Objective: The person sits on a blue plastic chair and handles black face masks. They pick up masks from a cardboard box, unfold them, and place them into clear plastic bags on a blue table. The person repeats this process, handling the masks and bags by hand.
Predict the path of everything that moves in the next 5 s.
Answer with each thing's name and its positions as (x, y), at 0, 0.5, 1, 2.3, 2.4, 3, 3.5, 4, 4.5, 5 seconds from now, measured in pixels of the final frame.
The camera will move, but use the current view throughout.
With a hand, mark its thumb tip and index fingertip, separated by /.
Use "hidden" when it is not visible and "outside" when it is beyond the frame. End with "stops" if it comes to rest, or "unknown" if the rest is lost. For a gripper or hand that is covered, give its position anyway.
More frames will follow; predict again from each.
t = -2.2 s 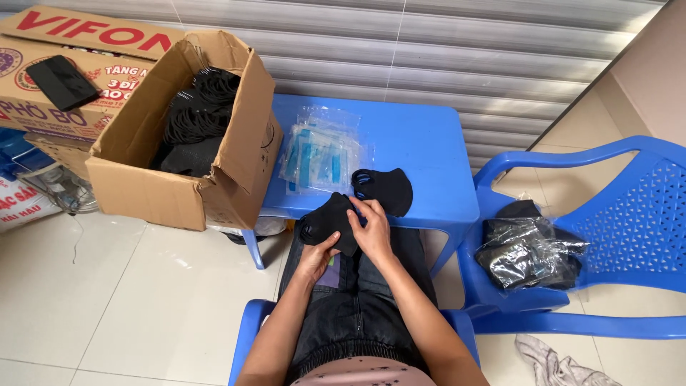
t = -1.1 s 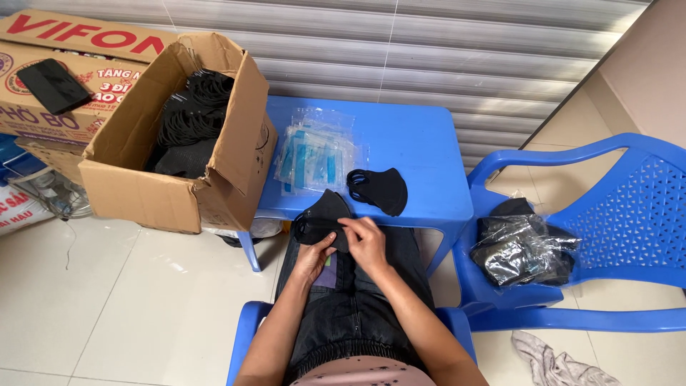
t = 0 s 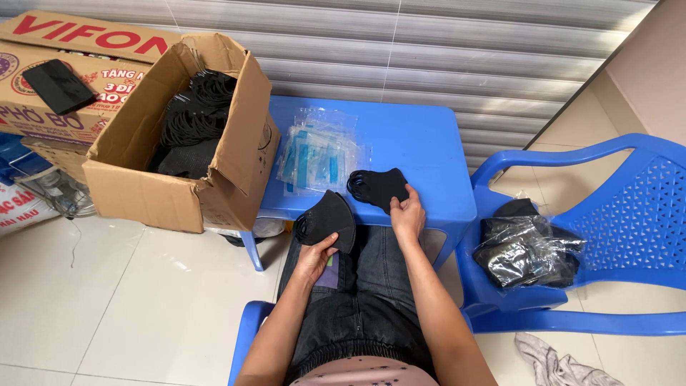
stack of black face masks: (327, 221) (326, 221) (328, 222) (324, 223) (324, 223) (326, 223) (324, 221) (330, 214) (333, 175) (333, 174)
black face mask: hidden hidden hidden (359, 190) (372, 180) (380, 188) (378, 184) (377, 167) (380, 142) (380, 142)
left hand: (337, 235)/(326, 221) (337, 235)/(326, 221) (338, 236)/(327, 222) (335, 233)/(325, 222) (335, 233)/(325, 221) (336, 234)/(326, 222) (335, 232)/(322, 219) (337, 225)/(331, 213) (339, 186)/(337, 180) (341, 196)/(334, 194)
right hand: (396, 199)/(407, 186) (393, 199)/(394, 190) (385, 204)/(383, 194) (368, 198)/(373, 194) (380, 194)/(385, 186) (394, 198)/(405, 188) (390, 196)/(395, 187) (392, 178)/(402, 165) (351, 180)/(363, 167) (355, 158)/(364, 138)

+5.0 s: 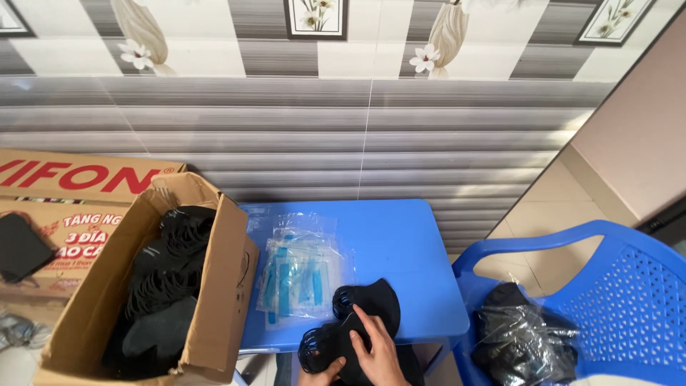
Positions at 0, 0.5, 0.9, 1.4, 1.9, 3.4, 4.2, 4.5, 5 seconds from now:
stack of black face masks: (332, 345) (336, 331) (323, 322) (321, 333) (314, 336) (340, 323) (342, 331) (331, 329) (311, 325)
black face mask: hidden hidden (337, 318) (360, 306) (375, 292) (377, 280) (377, 280) (377, 280) hidden
black face mask: hidden hidden hidden hidden hidden hidden hidden (346, 327) (375, 287)
left hand: (345, 358)/(336, 355) (351, 345)/(343, 331) (340, 334)/(333, 321) (337, 349)/(329, 339) (328, 350)/(318, 340) (353, 339)/(340, 325) (355, 346)/(346, 332) (347, 338)/(340, 327) (320, 334)/(306, 327)
right hand: (353, 332)/(355, 304) (360, 313)/(358, 293) (350, 326)/(349, 318) (373, 306)/(378, 304) (390, 298)/(398, 284) (366, 307)/(365, 283) (364, 311)/(364, 307) (365, 325)/(361, 319) (391, 299)/(398, 285)

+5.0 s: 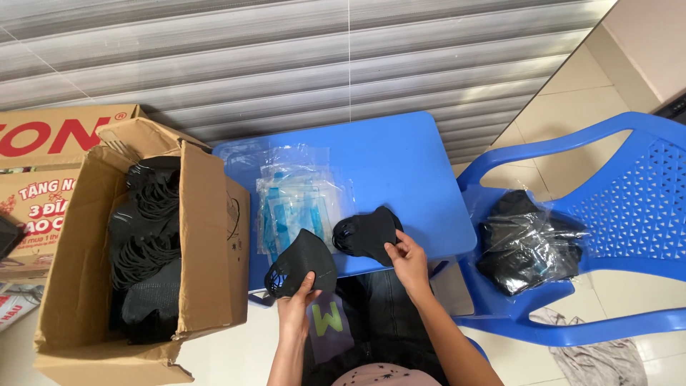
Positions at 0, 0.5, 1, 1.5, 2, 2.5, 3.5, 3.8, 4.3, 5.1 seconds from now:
stack of black face masks: (303, 265) (312, 266) (317, 267) (317, 267) (327, 261) (338, 275) (305, 267) (302, 267) (311, 267) (321, 265)
left hand: (311, 275)/(299, 266) (320, 277)/(311, 267) (322, 275)/(312, 264) (323, 274)/(314, 263) (334, 270)/(328, 260) (348, 285)/(342, 271) (317, 279)/(307, 270) (312, 280)/(301, 269) (320, 280)/(307, 267) (329, 276)/(319, 263)
right hand: (387, 244)/(396, 229) (391, 246)/(398, 225) (392, 249)/(392, 227) (392, 249)/(394, 229) (354, 269)/(357, 240) (360, 255)/(355, 237) (380, 250)/(382, 243) (392, 247)/(398, 233) (393, 253)/(394, 231) (390, 249)/(390, 232)

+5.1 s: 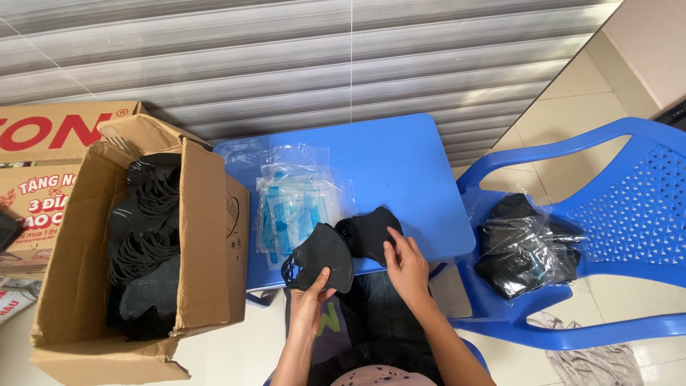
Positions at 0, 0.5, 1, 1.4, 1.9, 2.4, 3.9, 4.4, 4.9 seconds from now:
stack of black face masks: (319, 261) (330, 258) (335, 269) (328, 266) (309, 259) (305, 259) (329, 263) (334, 269) (335, 271)
black face mask: hidden hidden hidden hidden (352, 242) (369, 232) (370, 226) stops
left hand: (326, 271)/(317, 259) (340, 277)/(329, 258) (346, 281)/(343, 268) (341, 278)/(333, 263) (321, 274)/(309, 261) (315, 273)/(303, 260) (341, 277)/(333, 262) (347, 280)/(341, 263) (348, 281)/(346, 276)
right hand: (388, 245)/(388, 229) (357, 264)/(359, 244) (357, 245)/(351, 234) (358, 262)/(357, 253) (371, 255)/(374, 243) (389, 243)/(397, 226) (353, 266)/(354, 240) (353, 248)/(346, 229) (356, 247)/(351, 248)

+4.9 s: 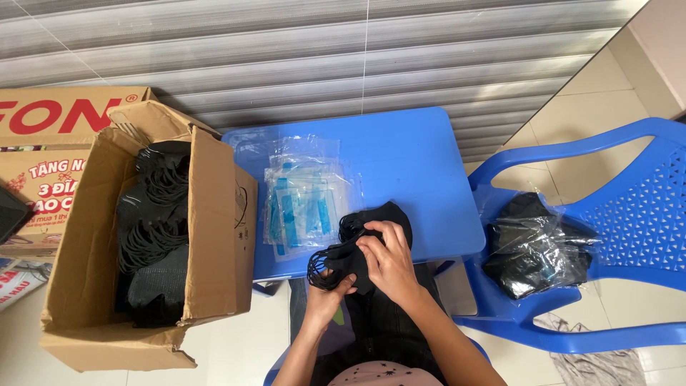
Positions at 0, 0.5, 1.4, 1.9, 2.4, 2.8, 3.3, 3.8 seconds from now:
stack of black face masks: (342, 266) (330, 255) (308, 251) (315, 251) (320, 251) (327, 253) (342, 262) (342, 260)
left hand: (355, 275)/(353, 271) (345, 269)/(338, 259) (318, 267)/(315, 263) (326, 267)/(321, 260) (326, 264)/(320, 254) (334, 267)/(326, 255) (351, 277)/(345, 260) (351, 273)/(348, 263)
right hand: (365, 243)/(360, 244) (359, 264)/(358, 249) (397, 236)/(401, 229) (396, 242)/(405, 220) (396, 243)/(404, 221) (379, 247)/(382, 228) (364, 262)/(362, 239) (364, 247)/(359, 228)

